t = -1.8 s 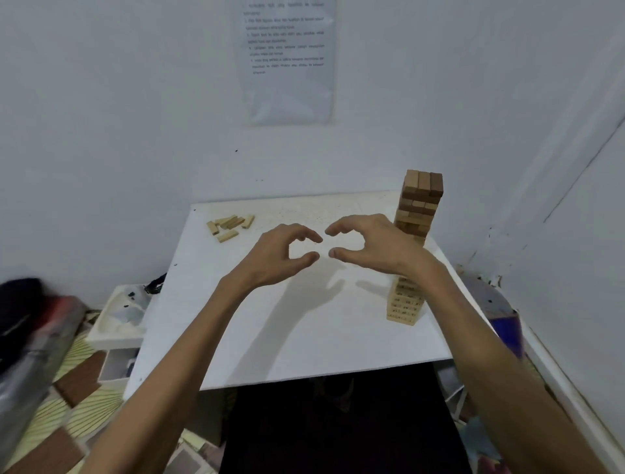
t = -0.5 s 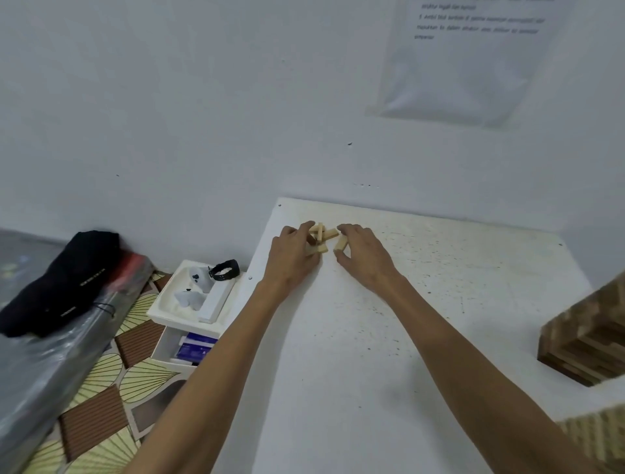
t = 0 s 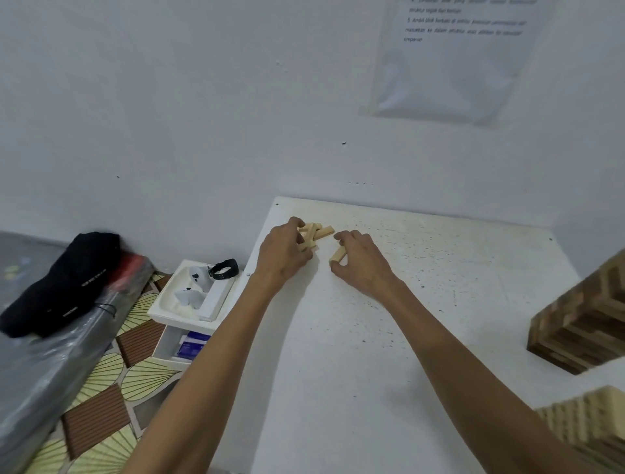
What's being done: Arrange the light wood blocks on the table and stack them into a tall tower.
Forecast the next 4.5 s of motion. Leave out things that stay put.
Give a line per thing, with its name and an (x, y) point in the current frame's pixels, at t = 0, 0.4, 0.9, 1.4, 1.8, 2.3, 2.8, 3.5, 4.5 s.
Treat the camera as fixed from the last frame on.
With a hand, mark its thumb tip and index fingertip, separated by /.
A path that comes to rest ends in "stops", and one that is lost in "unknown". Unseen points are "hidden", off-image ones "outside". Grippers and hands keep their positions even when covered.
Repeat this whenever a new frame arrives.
light wood block: (339, 254) (333, 255) (341, 267) (344, 286) (351, 286) (391, 382) (389, 382) (384, 393) (382, 399)
light wood block: (308, 245) (305, 246) (303, 256) (315, 279) (317, 286) (375, 374) (378, 375) (379, 379) (381, 384)
light wood block: hidden (295, 238) (296, 257) (307, 280) (306, 289) (361, 381) (366, 375) (377, 374) (384, 378)
light wood block: (311, 233) (308, 231) (314, 254) (332, 277) (343, 273) (346, 279) stops
left hand: (309, 250)/(301, 227) (310, 248)/(289, 235) (304, 269)/(293, 250) (312, 284)/(306, 263) (307, 294)/(301, 265) (370, 378)/(352, 341) (369, 371)/(352, 333) (374, 399)/(369, 359) (369, 397)/(367, 372)
right hand: (333, 260)/(338, 235) (328, 259)/(335, 236) (335, 273)/(342, 243) (342, 287)/(335, 266) (346, 289)/(352, 260) (380, 389)/(389, 341) (395, 382)/(378, 348) (387, 396)/(377, 355) (391, 406)/(383, 360)

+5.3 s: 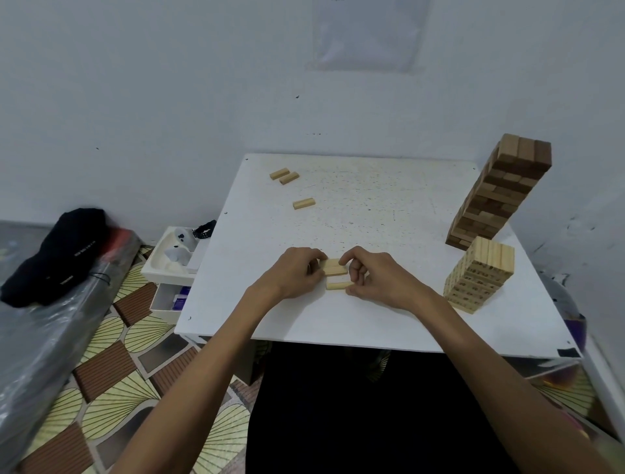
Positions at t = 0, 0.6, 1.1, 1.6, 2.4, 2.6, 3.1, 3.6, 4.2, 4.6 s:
light wood block: (339, 285) (336, 282) (340, 283) (339, 283) (407, 218) (447, 217) (505, 242) (500, 255) stops
light wood block: (335, 271) (336, 274) (340, 275) (339, 275) (407, 209) (447, 207) (505, 234) (500, 247) stops
light wood block: (332, 263) (336, 266) (340, 267) (339, 267) (407, 201) (447, 198) (505, 226) (501, 239) stops
left hand: (318, 268)/(325, 260) (333, 288)/(328, 266) (331, 285)/(333, 266) (331, 287)/(331, 265) (389, 225)/(396, 204) (427, 221)/(436, 202) (490, 246)/(490, 227) (486, 257)/(487, 241) stops
right hand: (349, 292)/(343, 268) (341, 285)/(342, 251) (345, 288)/(342, 262) (346, 288)/(342, 264) (414, 228)/(409, 201) (455, 229)/(450, 202) (511, 252)/(508, 222) (506, 266)/(507, 238) stops

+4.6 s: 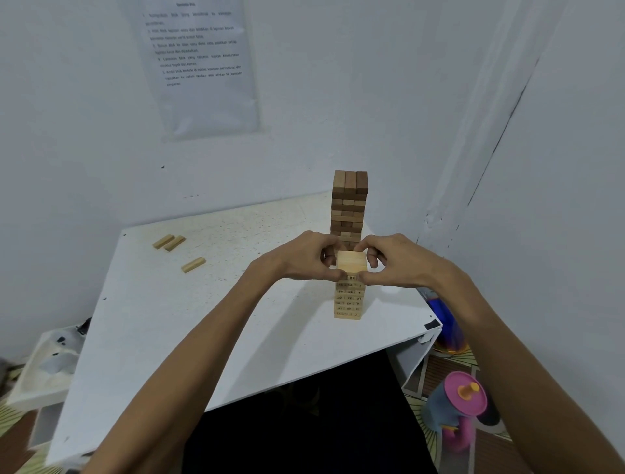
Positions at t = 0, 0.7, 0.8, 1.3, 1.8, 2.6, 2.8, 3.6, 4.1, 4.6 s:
light wood block: (193, 264) (193, 264) (193, 264) (193, 264) (191, 265) (200, 275) (217, 302) (245, 329) (246, 334) (245, 335)
light wood block: (175, 242) (175, 242) (175, 242) (175, 242) (172, 242) (183, 275) (201, 301) (235, 338) stops
light wood block: (164, 241) (164, 241) (164, 241) (164, 241) (162, 241) (175, 274) (192, 301) (226, 340) stops
left hand: (343, 275)/(343, 259) (304, 253)/(304, 231) (284, 253)/(285, 237) (181, 275)/(181, 265) (166, 252)/(155, 237) (181, 278)/(159, 256) (200, 308)/(179, 282) (223, 352)/(221, 318) (234, 353)/(232, 329) (240, 351)/(234, 326)
right hand: (357, 275)/(354, 251) (315, 256)/(313, 235) (293, 257)/(291, 237) (206, 273)/(204, 263) (197, 263)/(186, 251) (209, 271)/(194, 255) (226, 299)/(210, 277) (249, 329)/(242, 313) (242, 351)/(237, 322) (240, 353)/(236, 324)

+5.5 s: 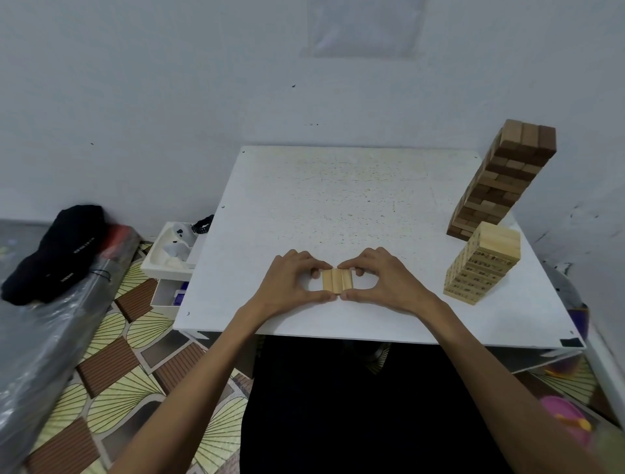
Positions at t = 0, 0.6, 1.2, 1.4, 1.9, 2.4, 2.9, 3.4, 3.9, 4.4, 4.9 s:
light wood block: (347, 281) (348, 266) (411, 202) (454, 195) (518, 226) (518, 236) (520, 239) (519, 238) (518, 237) (519, 237) hidden
light wood block: (337, 281) (338, 266) (397, 200) (441, 193) (504, 223) (504, 233) (506, 235) (505, 234) (504, 233) (505, 233) hidden
light wood block: (327, 281) (328, 265) (386, 199) (427, 191) (489, 219) (491, 230) (491, 231) (490, 231) (490, 230) (491, 230) hidden
left hand: (337, 295)/(333, 269) (336, 280)/(334, 254) (391, 215)/(392, 188) (432, 208)/(434, 181) (499, 233)/(495, 209) (501, 245)/(496, 222) (504, 245)/(499, 223) (500, 247)/(497, 225) (497, 246)/(494, 225) (505, 251)/(496, 224) (450, 281)/(452, 243)
right hand: (341, 295)/(339, 266) (342, 281)/(339, 253) (402, 217)/(400, 187) (444, 211)/(443, 181) (505, 240)/(510, 210) (505, 251)/(509, 223) (505, 252)/(509, 223) (506, 253)/(510, 224) (505, 251)/(508, 222) (506, 253)/(508, 220) (499, 301)/(508, 259)

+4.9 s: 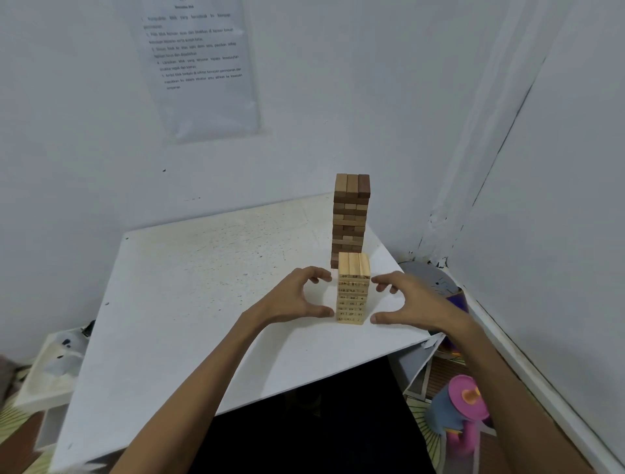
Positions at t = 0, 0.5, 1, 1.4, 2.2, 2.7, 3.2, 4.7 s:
light wood block tower: (353, 289) (352, 289) (352, 289) (353, 289) (329, 287) (259, 280) (218, 263) (206, 243)
left hand: (333, 312)/(329, 278) (339, 326)/(334, 285) (345, 321)/(327, 271) (346, 320)/(324, 271) (320, 317)/(298, 267) (254, 313)/(230, 267) (218, 294)/(192, 255) (165, 235)/(172, 233)
right hand: (372, 317)/(372, 278) (359, 326)/(361, 293) (355, 323)/(360, 279) (354, 321)/(364, 277) (331, 320)/(341, 274) (266, 315)/(272, 268) (225, 294)/(229, 253) (227, 233)/(234, 228)

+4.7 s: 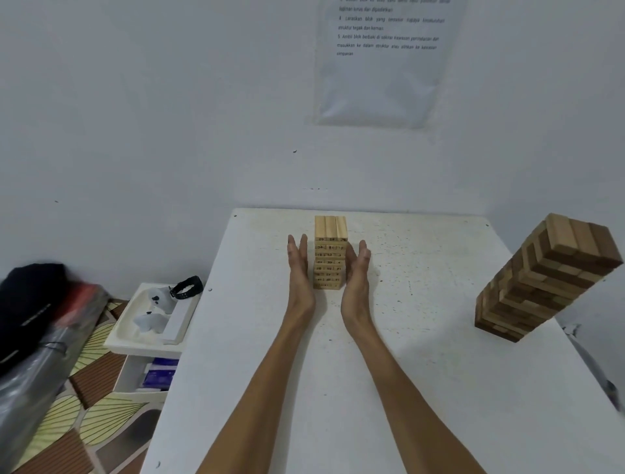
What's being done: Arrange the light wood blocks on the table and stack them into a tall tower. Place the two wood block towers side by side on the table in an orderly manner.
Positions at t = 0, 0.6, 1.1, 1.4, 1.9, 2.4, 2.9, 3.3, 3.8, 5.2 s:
left hand: (297, 239)/(294, 230) (302, 247)/(313, 235) (293, 229)/(308, 222) (300, 229)/(310, 219) (293, 220)/(305, 203) (300, 212)/(314, 202) (298, 218)/(314, 211) (284, 241)/(297, 228) (367, 347)/(356, 319) (507, 339)/(476, 261)
right hand: (363, 250)/(363, 240) (352, 249)/(351, 242) (359, 244)/(348, 233) (352, 245)/(346, 230) (362, 236)/(354, 217) (356, 230)/(347, 213) (355, 236)/(343, 221) (372, 247)/(359, 233) (395, 346)/(409, 316) (508, 336)/(566, 290)

